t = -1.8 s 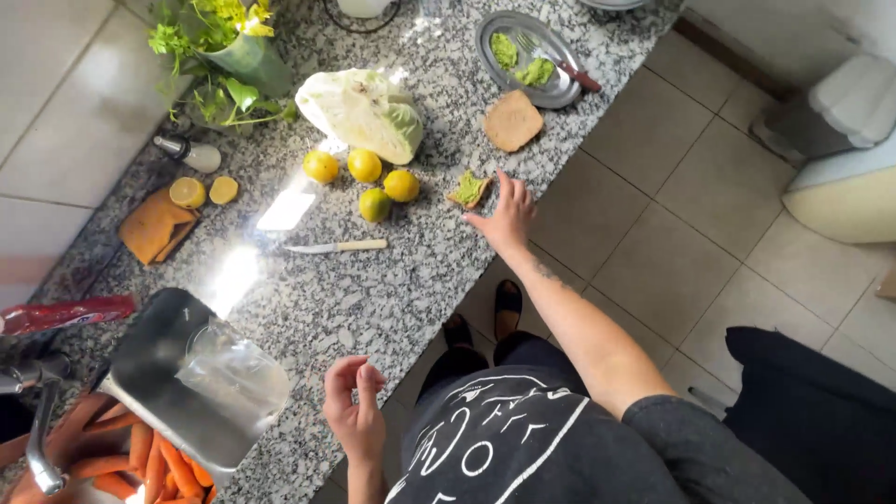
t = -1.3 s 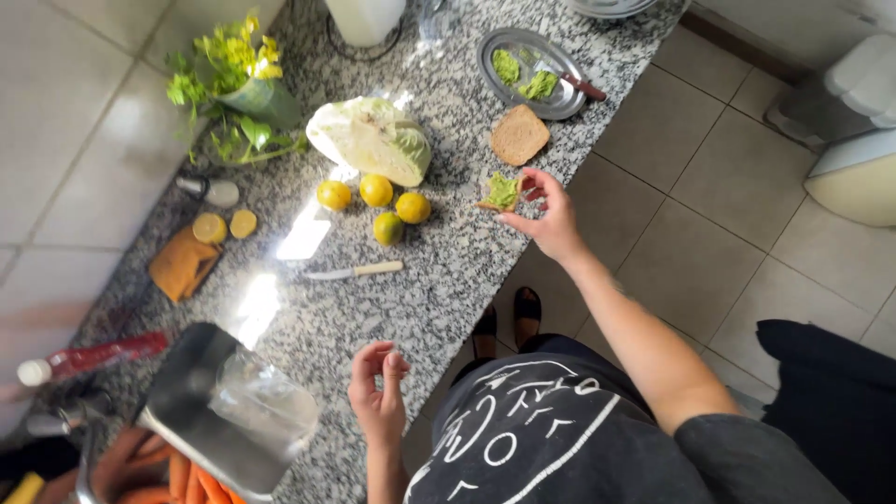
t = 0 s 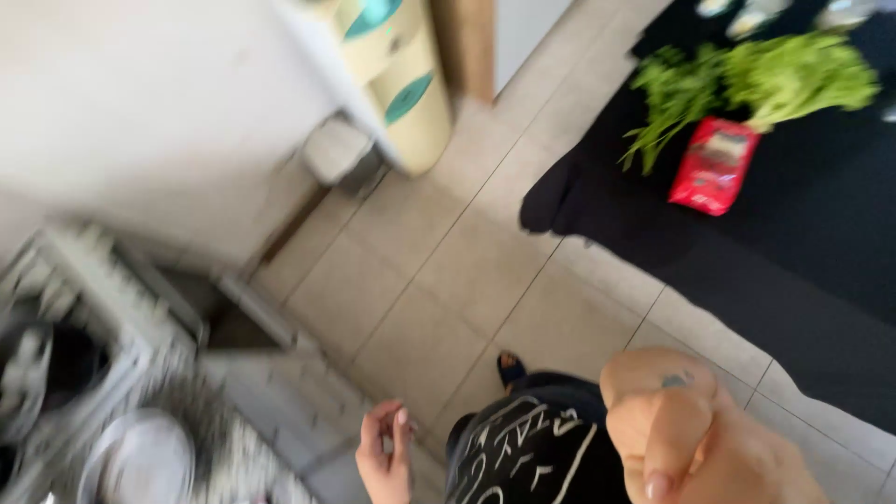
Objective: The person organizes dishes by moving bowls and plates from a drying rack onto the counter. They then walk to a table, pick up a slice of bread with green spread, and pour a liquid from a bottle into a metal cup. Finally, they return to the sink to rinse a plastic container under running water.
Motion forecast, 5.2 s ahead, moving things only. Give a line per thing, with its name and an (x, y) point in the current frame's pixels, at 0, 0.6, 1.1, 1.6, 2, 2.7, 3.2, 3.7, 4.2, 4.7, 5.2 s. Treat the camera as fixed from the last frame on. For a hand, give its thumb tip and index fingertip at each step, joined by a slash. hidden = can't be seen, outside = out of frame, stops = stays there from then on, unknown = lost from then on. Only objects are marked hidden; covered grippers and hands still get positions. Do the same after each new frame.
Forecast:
bitten toast with green spread: hidden hidden hidden hidden outside outside outside outside (791, 150) (871, 149) outside
pink mate cup with metal straw: hidden hidden hidden outside outside outside outside outside outside outside (873, 198)
left hand: (401, 412)/(401, 405) (440, 148)/(441, 149) (614, 142)/(618, 141) (859, 199)/(864, 198) outside outside outside/(887, 65) outside (803, 138)/(776, 136) outside/(844, 144) outside/(881, 214)
right hand: (726, 419)/(676, 472) (602, 157)/(590, 169) (714, 258)/(735, 264) outside outside outside outside outside outside outside outside

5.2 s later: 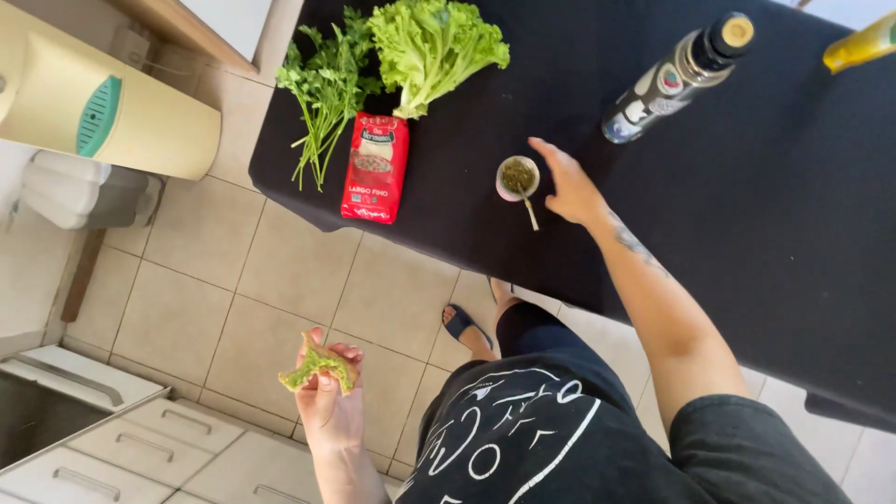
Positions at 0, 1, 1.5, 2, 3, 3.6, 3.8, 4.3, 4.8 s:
bitten toast with green spread: (318, 365) (365, 480) outside outside outside outside outside outside outside
steel thermos with stickers: (673, 81) (604, 182) (600, 209) (602, 215) (595, 185) (548, 91) stops
pink mate cup with metal straw: (517, 178) (517, 178) (517, 178) (517, 178) (517, 178) (517, 178) (517, 178) (517, 184) (453, 214)
left hand: (324, 376)/(318, 334) (378, 493)/(353, 453) outside/(343, 485) outside/(340, 489) outside/(339, 497) outside outside/(351, 500) outside/(349, 490) outside
right hand: (553, 200)/(534, 147) (607, 213)/(603, 140) (599, 246)/(584, 182) (601, 251)/(585, 184) (583, 221)/(595, 144) (524, 127)/(565, 68) (532, 133)/(567, 68) (514, 221)/(517, 166) (439, 274)/(436, 226)

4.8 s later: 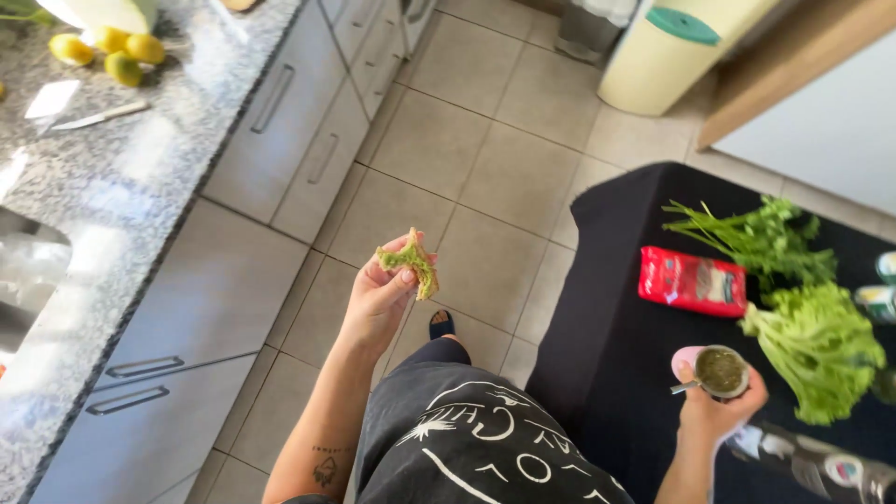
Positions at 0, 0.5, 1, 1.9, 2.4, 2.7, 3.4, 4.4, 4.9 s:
bitten toast with green spread: (409, 259) (256, 205) (209, 149) (137, 114) (131, 121) (134, 129) (127, 138) (122, 149) (119, 142)
pink mate cup with metal straw: (713, 371) (552, 119) outside outside outside outside outside outside outside
left hand: (415, 273)/(418, 238) (258, 209)/(266, 189) (209, 144)/(211, 141) (133, 100)/(138, 114) (126, 107)/(133, 123) (128, 115)/(134, 129) (122, 126)/(128, 139) (120, 139)/(124, 148) (112, 130)/(122, 142)
right hand: (683, 363)/(745, 367) (500, 122)/(558, 65) outside outside outside outside outside outside outside

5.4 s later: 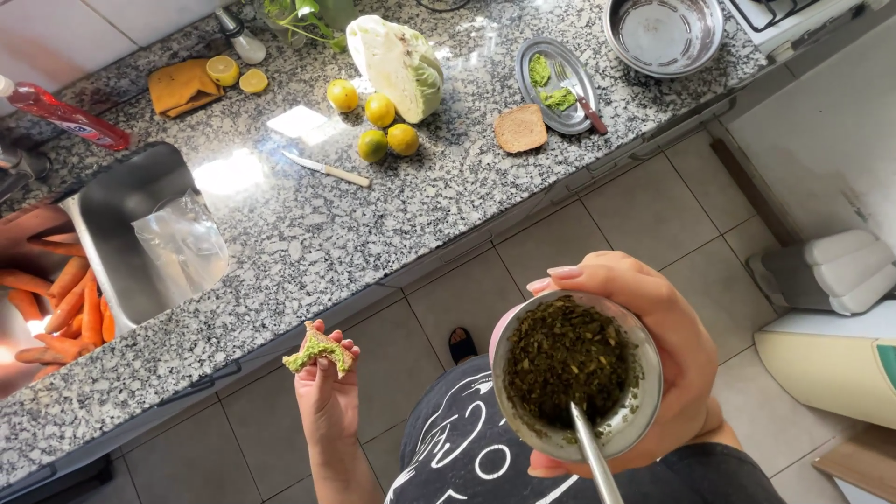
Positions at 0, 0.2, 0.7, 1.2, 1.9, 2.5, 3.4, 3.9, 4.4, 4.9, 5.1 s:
bitten toast with green spread: (319, 350) (319, 332) (358, 268) (425, 210) (412, 188) (260, 391) hidden hidden hidden hidden hidden
pink mate cup with metal straw: (575, 374) (573, 345) (606, 38) (504, 63) (498, 75) stops
clear plastic bag: (182, 246) (182, 246) (182, 246) (182, 246) (182, 246) (182, 246) (182, 246) (182, 246) (182, 246) (172, 231) (143, 222)
left hand: (321, 359)/(321, 325) (324, 338)/(322, 308) (366, 265)/(353, 253) (435, 204)/(406, 200) (426, 182)/(381, 188) (304, 401)/(245, 410) outside outside outside outside outside
right hand: (536, 466)/(575, 281) (531, 413)/(577, 237) (580, 34)/outside (496, 61)/(512, 13) (468, 161)/(447, 122) (287, 374)/(265, 360) outside outside outside (133, 251)/(139, 250) (68, 232)/(68, 231)

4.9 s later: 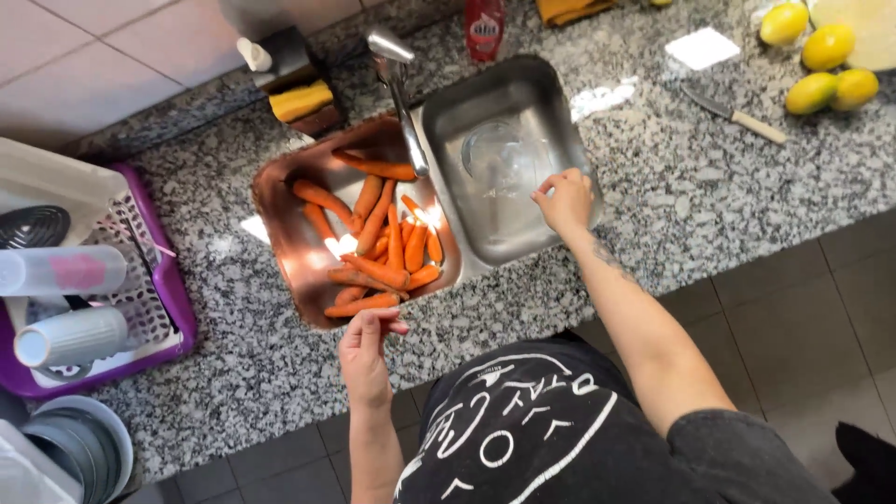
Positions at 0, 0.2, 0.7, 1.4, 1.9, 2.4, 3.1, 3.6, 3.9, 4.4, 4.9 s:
clear plastic bag: (510, 171) (545, 163) (564, 138) (516, 164) (503, 147) (499, 165) (505, 160) (533, 176) (516, 161) (519, 143) (482, 159)
chrome faucet: (405, 119) (405, 119) (405, 119) (455, 97) (444, 86) stops
left hand: (368, 314)/(395, 316) (377, 308)/(398, 301) (420, 209)/(395, 180) (397, 40)/(389, 14) (472, 119)/(447, 131) (467, 150)/(459, 136) (486, 180)/(480, 176) (487, 179)/(477, 175) (489, 165)/(479, 170) (464, 147)/(464, 157) (443, 153)/(447, 144)
right hand: (536, 195)/(544, 195) (560, 173)/(567, 173) (569, 162)/(561, 150) (513, 142)/(508, 147) (510, 129)/(504, 137) (524, 131)/(519, 142) (547, 121)/(533, 127) (583, 152)/(572, 137) (553, 137)/(556, 140) (567, 113)/(563, 117) (485, 138)/(504, 135)

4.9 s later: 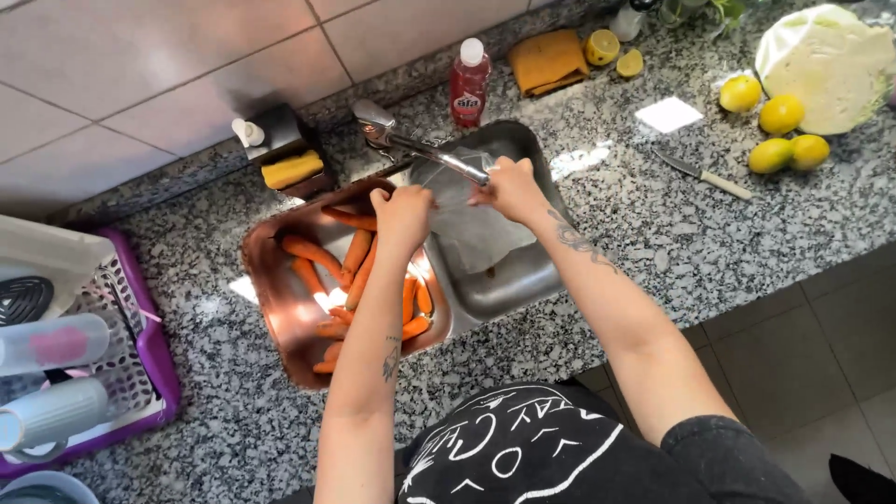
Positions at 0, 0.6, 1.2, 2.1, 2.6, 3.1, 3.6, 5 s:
clear plastic bag: (468, 213) (482, 211) (500, 206) (498, 207) (501, 255) (526, 269) (528, 267) (481, 237)
left hand: (430, 214)/(433, 206) (477, 223)/(469, 216) (513, 221)/(514, 221) (532, 238)/(534, 238) (463, 260)/(469, 253) (465, 288)/(459, 275) (530, 248)/(518, 248) (434, 201)/(430, 202)
right hand: (470, 200)/(488, 196) (512, 205)/(521, 201) (536, 227)/(548, 195) (549, 265)/(546, 214) (570, 266)/(569, 262) (582, 233)/(575, 235) (525, 250)/(547, 233) (487, 200)/(492, 196)

